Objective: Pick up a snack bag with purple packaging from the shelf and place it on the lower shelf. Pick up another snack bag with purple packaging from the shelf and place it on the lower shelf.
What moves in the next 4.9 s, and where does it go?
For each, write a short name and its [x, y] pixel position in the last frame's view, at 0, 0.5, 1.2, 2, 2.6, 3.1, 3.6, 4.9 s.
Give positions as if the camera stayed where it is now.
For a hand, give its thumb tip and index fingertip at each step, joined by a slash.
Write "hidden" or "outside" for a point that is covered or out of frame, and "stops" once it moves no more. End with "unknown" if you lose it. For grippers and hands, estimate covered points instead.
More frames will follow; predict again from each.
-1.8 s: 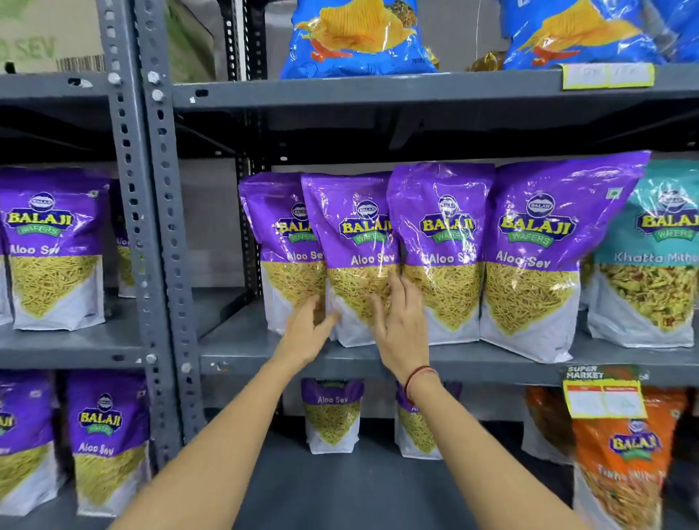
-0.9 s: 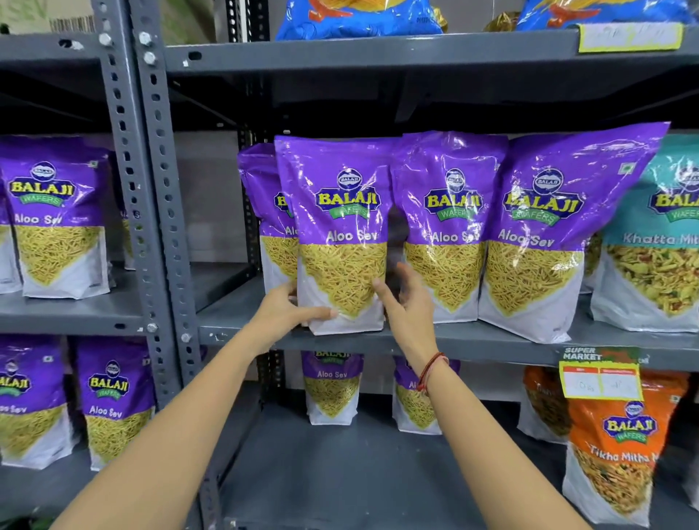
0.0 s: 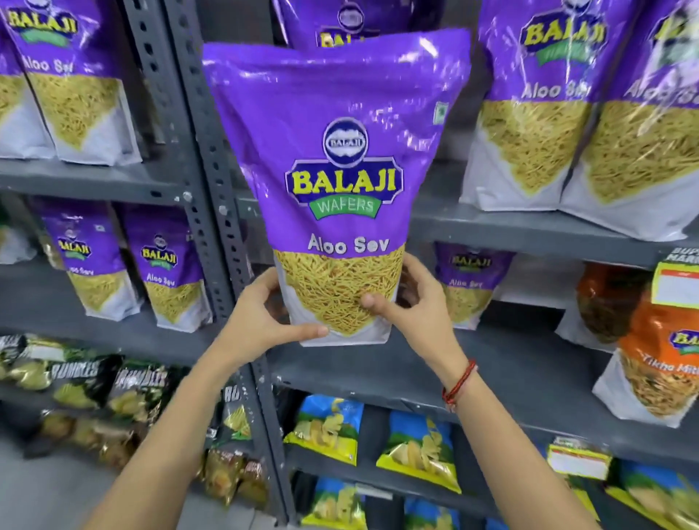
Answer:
purple Balaji Aloo Sev bag: [341, 208] [353, 319] [337, 297] [345, 297] stops
purple Balaji Aloo Sev bag: [546, 82] [546, 82] [546, 82] [546, 82] [523, 58] [489, 195] [444, 317] [454, 324]
left hand: [321, 333]/[310, 287] [331, 380]/[324, 348] [324, 351]/[311, 340] [512, 186]/[470, 138] [486, 205]/[475, 162] [446, 335]/[440, 274] [424, 397]/[421, 344] [556, 179]/[564, 164]
right hand: [359, 299]/[377, 256] [351, 368]/[367, 339] [353, 325]/[368, 306] [569, 173]/[562, 162] [550, 150]/[588, 119] [490, 291]/[507, 247] [439, 379]/[452, 344] [614, 255]/[625, 244]

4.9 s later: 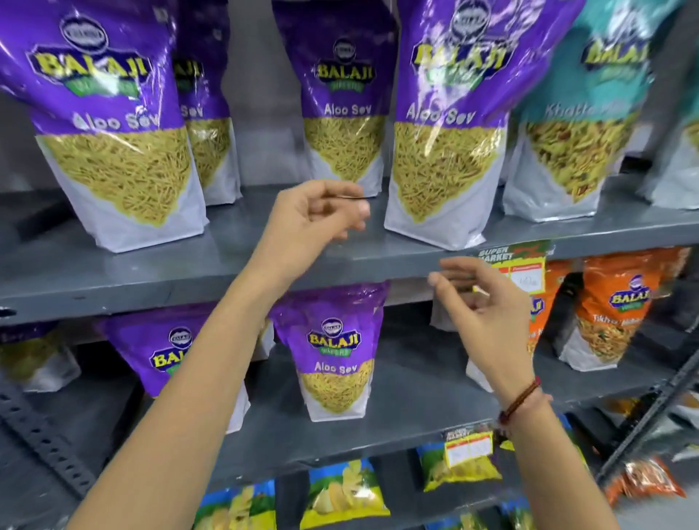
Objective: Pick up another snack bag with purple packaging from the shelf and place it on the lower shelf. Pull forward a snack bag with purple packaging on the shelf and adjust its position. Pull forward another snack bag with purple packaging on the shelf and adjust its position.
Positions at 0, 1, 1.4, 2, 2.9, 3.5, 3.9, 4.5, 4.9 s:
purple Balaji Aloo Sev bag: [453, 109] [399, 88] [370, 116] [359, 115] [377, 117] stops
purple Balaji Aloo Sev bag: [107, 118] [107, 118] [107, 118] [107, 118] [107, 118] [118, 117] [131, 113] [137, 115] [130, 115]
left hand: [363, 211]/[364, 196] [354, 188]/[345, 143] [340, 219]/[327, 183] [336, 236]/[324, 195] [265, 196]/[244, 167] [116, 242]/[75, 206] [131, 253]/[118, 212] [133, 257]/[135, 214] [125, 259]/[128, 217]
right hand: [432, 275]/[437, 263] [394, 197]/[426, 139] [384, 215]/[391, 175] [381, 226]/[385, 184] [380, 158]/[410, 137] [155, 215]/[208, 177] [164, 241]/[192, 197] [161, 236]/[204, 212] [174, 253]/[213, 205]

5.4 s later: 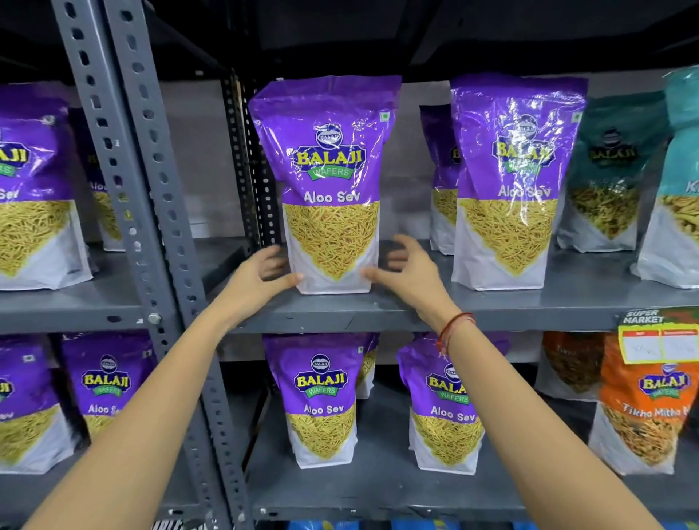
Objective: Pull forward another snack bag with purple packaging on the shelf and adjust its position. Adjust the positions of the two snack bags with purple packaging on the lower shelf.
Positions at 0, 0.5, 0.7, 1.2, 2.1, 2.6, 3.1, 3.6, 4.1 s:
purple Balaji Aloo Sev bag: [320, 400] [320, 400] [320, 400] [324, 393] [337, 399] stops
purple Balaji Aloo Sev bag: [444, 403] [444, 403] [444, 403] [444, 403] [444, 403] [451, 397] [446, 390] [471, 399] [473, 398]
left hand: [300, 279]/[286, 248] [295, 407]/[287, 388] [301, 447]/[275, 413] [318, 465]/[300, 437] [323, 480]/[305, 447] [435, 475]/[410, 433] [444, 462]/[424, 434] [458, 478]/[435, 441] [456, 475]/[435, 448]
right hand: [359, 271]/[389, 240] [349, 395]/[360, 384] [339, 448]/[355, 408] [336, 459]/[352, 417] [361, 466]/[379, 433] [455, 459]/[486, 424] [465, 453]/[472, 420] [483, 469]/[487, 428] [483, 476]/[495, 440]

